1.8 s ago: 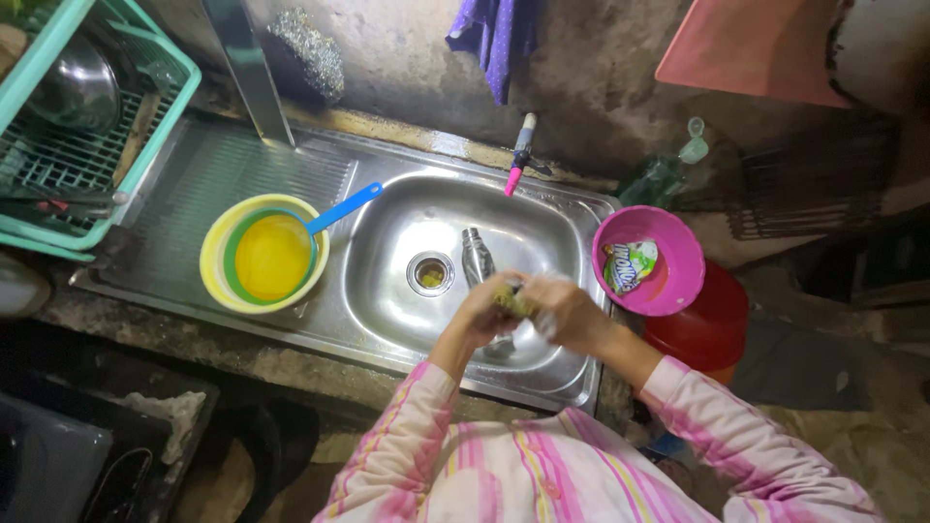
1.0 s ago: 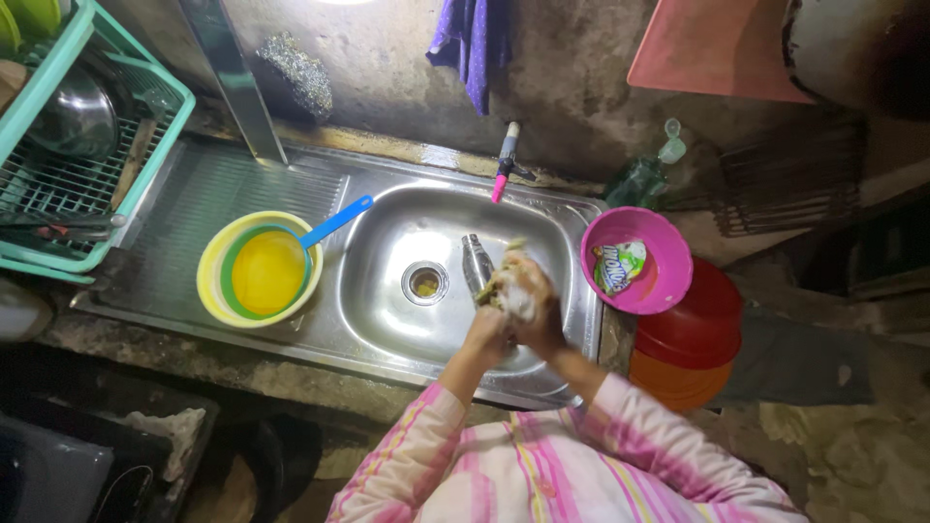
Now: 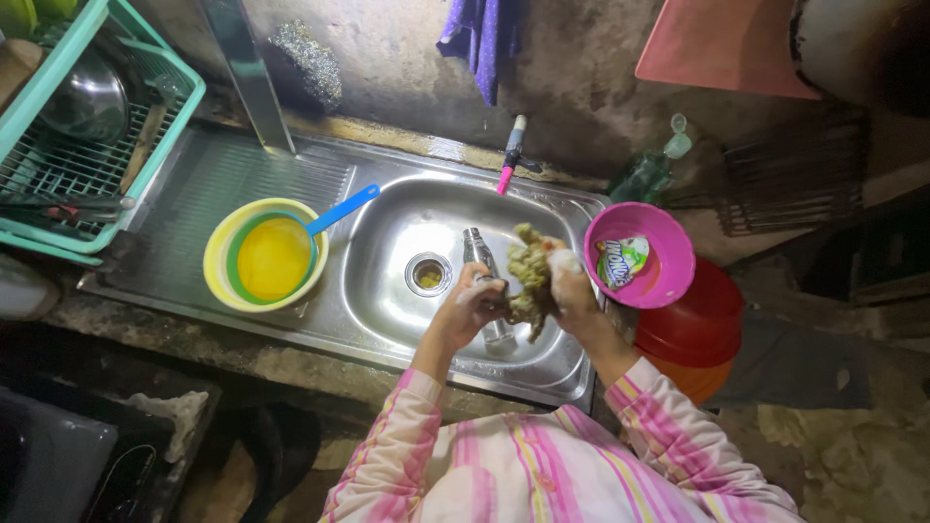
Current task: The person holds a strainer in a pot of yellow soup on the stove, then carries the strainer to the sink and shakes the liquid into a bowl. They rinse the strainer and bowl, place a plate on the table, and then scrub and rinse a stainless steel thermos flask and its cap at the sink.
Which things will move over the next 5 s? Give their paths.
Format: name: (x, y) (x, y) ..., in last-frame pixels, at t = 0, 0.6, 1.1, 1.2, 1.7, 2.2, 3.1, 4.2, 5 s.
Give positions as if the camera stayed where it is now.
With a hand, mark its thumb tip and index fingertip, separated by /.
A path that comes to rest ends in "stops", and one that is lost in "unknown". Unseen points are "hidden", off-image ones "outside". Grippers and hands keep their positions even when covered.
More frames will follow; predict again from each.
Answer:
stainless steel thermos flask: (487, 279) (487, 279) (487, 279) (487, 279) (487, 279) (487, 279) (487, 279) (478, 263) (519, 242)
small steel flask cap: (493, 302) hidden hidden hidden (494, 265) (501, 235) hidden (518, 269) (573, 323)
yellow-green scrubbing cloth: (530, 276) (509, 310) (514, 315) (521, 290) (611, 263) (624, 253) stops
left hand: (500, 283)/(489, 275) (496, 264)/(502, 278) (522, 273)/(511, 265) (507, 261)/(511, 271) (480, 244)/(499, 254) (487, 215)/(507, 220) (488, 214)/(499, 215) (496, 267)/(470, 277) (499, 223)/(501, 234)
right hand: (544, 257)/(540, 242) (509, 300)/(498, 303) (517, 296)/(506, 289) (514, 313)/(510, 304) (609, 260)/(608, 254) (527, 185)/(533, 188) (491, 212)/(498, 225) (503, 273)/(511, 270) (552, 304)/(568, 279)

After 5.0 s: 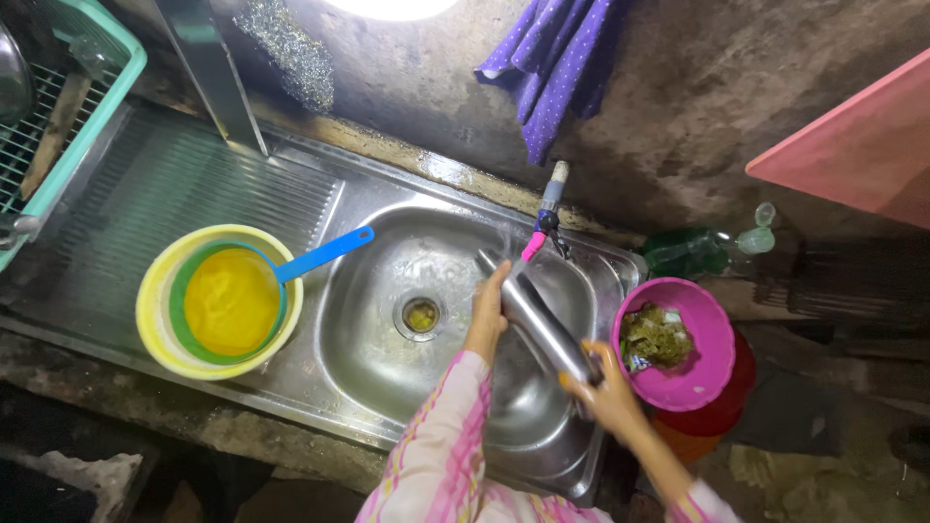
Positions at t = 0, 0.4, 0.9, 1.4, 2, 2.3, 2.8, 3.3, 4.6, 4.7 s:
stainless steel thermos flask: (541, 323) (524, 351) (520, 328) (510, 335) (501, 381) (479, 381) (480, 277) (491, 270) (512, 314) (510, 314)
small steel flask cap: (584, 405) (550, 411) (510, 417) (519, 412) (538, 373) (548, 353) (563, 321) hidden (549, 399) (544, 397)
left hand: (510, 264)/(508, 272) (537, 288)/(521, 271) (546, 319)/(502, 279) (518, 320)/(497, 285) (503, 334)/(509, 324) (466, 313)/(511, 340) (444, 247)/(457, 270) (477, 247)/(479, 257) (515, 304)/(504, 294) (499, 301)/(498, 297)
right hand: (563, 381)/(583, 348) (512, 423)/(536, 384) (492, 402)/(512, 371) (506, 389)/(514, 362) (516, 251)/(509, 242) (495, 261)/(497, 241) (549, 305)/(542, 277) (508, 296)/(538, 258) (539, 367)/(534, 356) (523, 368)/(532, 341)

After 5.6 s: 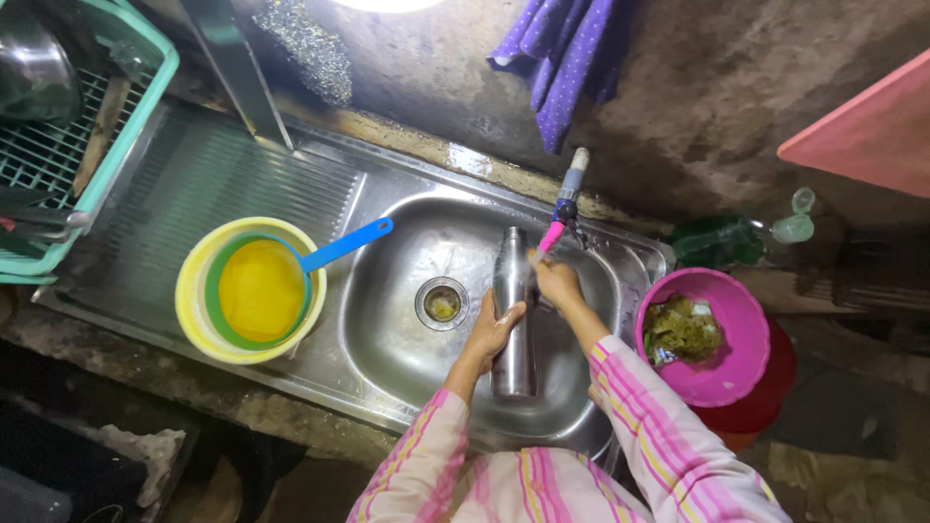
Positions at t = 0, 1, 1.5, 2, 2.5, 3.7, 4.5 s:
stainless steel thermos flask: (511, 312) (488, 320) (490, 310) (474, 260) (515, 269) (490, 318) (545, 371)
small steel flask cap: hidden (521, 311) (527, 276) (550, 307) hidden (698, 309) (698, 309)
yellow-green scrubbing cloth: (683, 330) (683, 330) (683, 330) (683, 330) (683, 330) (529, 332) (542, 247)
left hand: (525, 306)/(501, 284) (504, 322)/(486, 294) (480, 287)/(484, 289) (459, 243)/(464, 262) (504, 237)/(518, 252) (490, 293)/(516, 291) (563, 362)/(511, 310)
right hand: (527, 257)/(534, 264) (501, 293)/(502, 297) (519, 251)/(515, 251) (524, 285)/(535, 255) (536, 308)/(561, 267) (527, 315)/(530, 308) (525, 252)/(532, 221)

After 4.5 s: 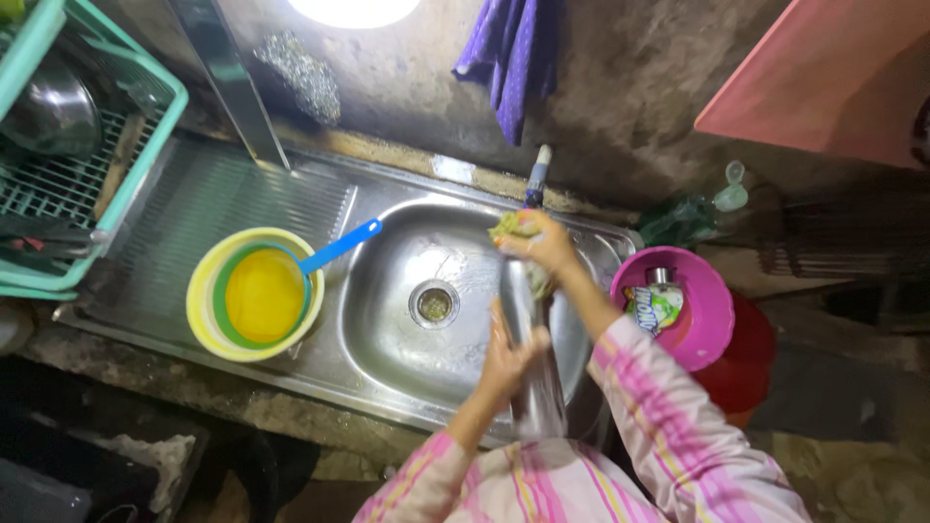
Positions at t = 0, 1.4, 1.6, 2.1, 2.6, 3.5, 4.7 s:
stainless steel thermos flask: (530, 349) (480, 311) (492, 329) (507, 336) stops
small steel flask cap: (660, 276) hidden (658, 282) (587, 285) (495, 289) hidden (507, 242)
yellow-green scrubbing cloth: (519, 235) (633, 295) (648, 287) (568, 300) (504, 317) (518, 263) (662, 320)
left hand: (545, 337)/(496, 297) (505, 319)/(464, 289) (516, 342)/(477, 304) (522, 294)/(517, 271) (485, 268)/(501, 278) (496, 281)/(511, 281) (502, 239)/(506, 242)
right hand: (503, 241)/(509, 214) (624, 288)/(631, 275) (655, 279)/(657, 256) (564, 300)/(553, 283) (489, 323)/(494, 304) (525, 237)/(522, 247) (500, 251)/(507, 250)

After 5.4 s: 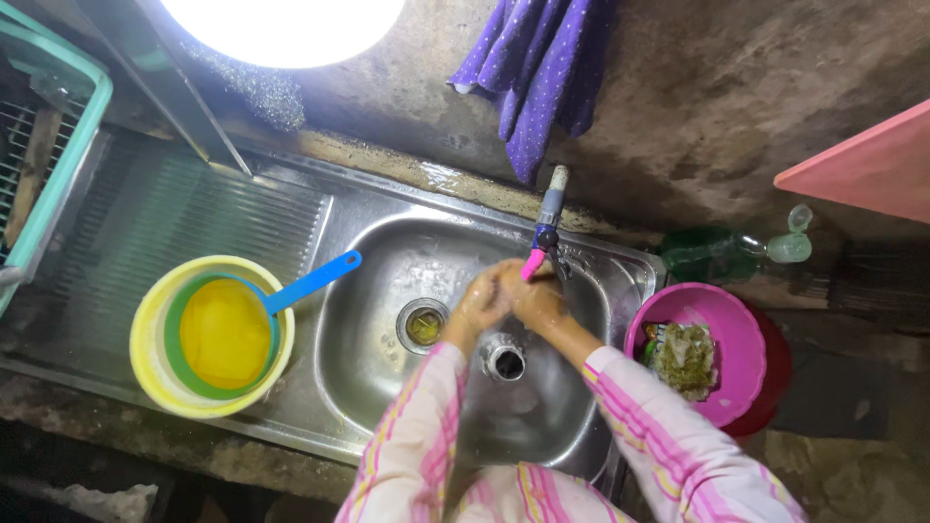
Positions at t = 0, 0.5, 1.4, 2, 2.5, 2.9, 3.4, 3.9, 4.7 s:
stainless steel thermos flask: (503, 359) (503, 359) (508, 336) (475, 286) (491, 284) (576, 335) (543, 334) (509, 345) (511, 346)
small steel flask cap: hidden hidden (533, 360) (566, 377) (599, 394) (631, 409) (579, 423) (542, 398) hidden
left hand: (509, 258)/(526, 257) (506, 264)/(524, 268) (524, 340)/(507, 298) (431, 260)/(452, 265) (468, 258)/(490, 260) (493, 254)/(504, 260) (518, 273)/(524, 278) (534, 334)/(506, 301) (537, 333)/(514, 291)
right hand: (498, 295)/(505, 295) (502, 290)/(506, 287) (516, 351)/(518, 311) (518, 310)/(537, 277) (519, 309)/(545, 272) (624, 378)/(649, 348) (581, 392)/(583, 383) (528, 377)/(539, 348) (511, 368)/(523, 333)

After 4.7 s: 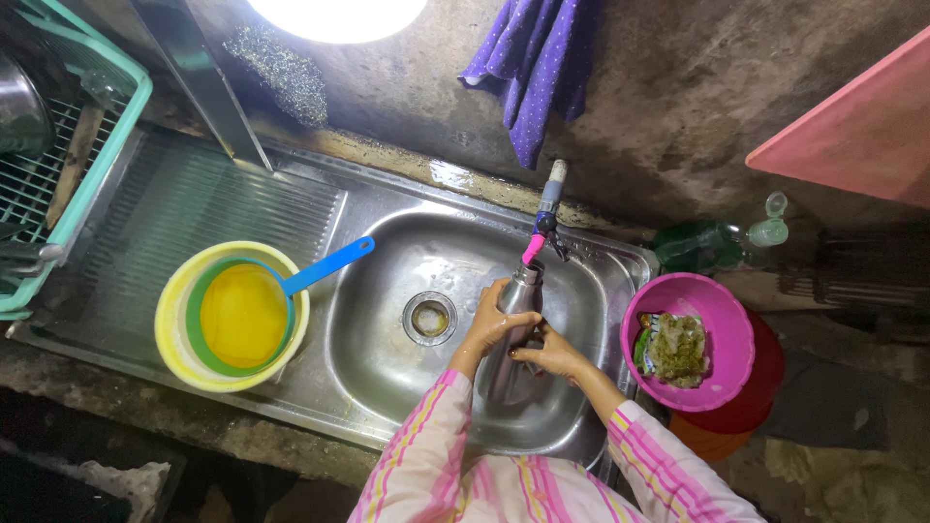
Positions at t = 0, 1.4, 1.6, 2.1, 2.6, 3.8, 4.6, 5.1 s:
stainless steel thermos flask: (513, 334) (529, 360) (529, 388) (476, 380) (444, 285) (533, 322) (509, 329) (507, 332)
small steel flask cap: hidden hidden hidden (519, 269) (543, 298) hidden (546, 348) (538, 344)
left hand: (537, 319)/(516, 281) (523, 252)/(575, 295) (515, 289)/(573, 328) (429, 308)/(462, 322) (395, 270)/(400, 305) (539, 296)/(509, 287) (531, 345)/(499, 301) (523, 341)/(495, 300)
right hand: (512, 355)/(524, 324) (541, 233)/(528, 224) (537, 256)/(525, 223) (501, 290)/(503, 251) (521, 276)/(522, 262) (538, 391)/(576, 355) (526, 324)/(529, 292) (518, 319)/(533, 286)

